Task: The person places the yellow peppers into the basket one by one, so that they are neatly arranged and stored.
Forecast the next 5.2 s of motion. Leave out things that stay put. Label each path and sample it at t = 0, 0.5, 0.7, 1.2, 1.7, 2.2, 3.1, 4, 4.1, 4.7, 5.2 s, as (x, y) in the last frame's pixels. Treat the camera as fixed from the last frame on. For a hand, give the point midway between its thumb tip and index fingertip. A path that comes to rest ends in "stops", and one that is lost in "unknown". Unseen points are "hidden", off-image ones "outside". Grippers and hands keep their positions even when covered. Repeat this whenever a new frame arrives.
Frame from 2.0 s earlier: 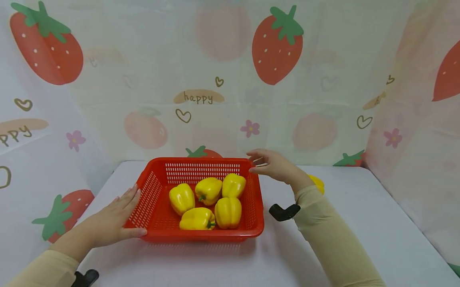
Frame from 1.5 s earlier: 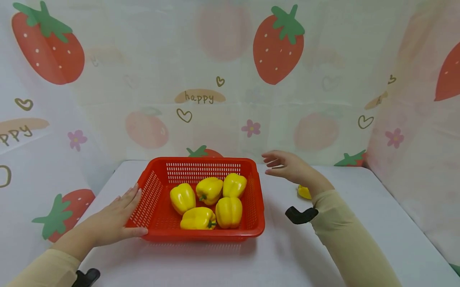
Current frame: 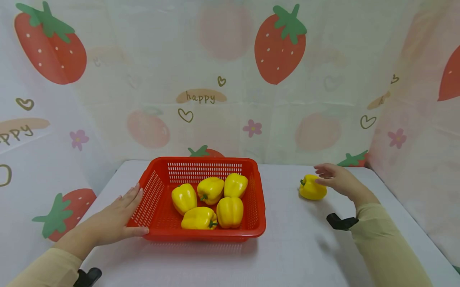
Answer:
yellow bell pepper: (313, 188) (313, 188) (313, 188) (313, 188) (311, 187) (310, 187) (309, 188) (310, 181) (310, 179) (307, 173) (299, 168)
right hand: (305, 172) (308, 175) (307, 176) (304, 180) (305, 182) (304, 183) (303, 182) (304, 176) (304, 174) (300, 168) (292, 164)

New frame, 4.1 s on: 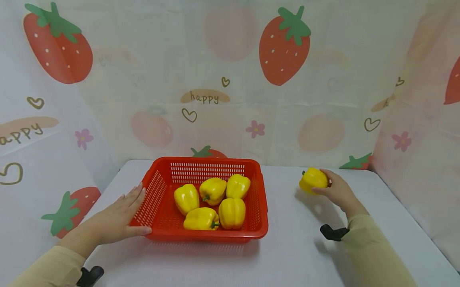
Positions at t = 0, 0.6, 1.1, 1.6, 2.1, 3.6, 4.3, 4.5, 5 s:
yellow bell pepper: (313, 181) (310, 175) (302, 170) (288, 166) (265, 159) (198, 176) (177, 188) (174, 190) (169, 205)
right hand: (307, 176) (303, 170) (295, 165) (282, 162) (261, 157) (197, 171) (177, 183) (174, 186) (175, 186)

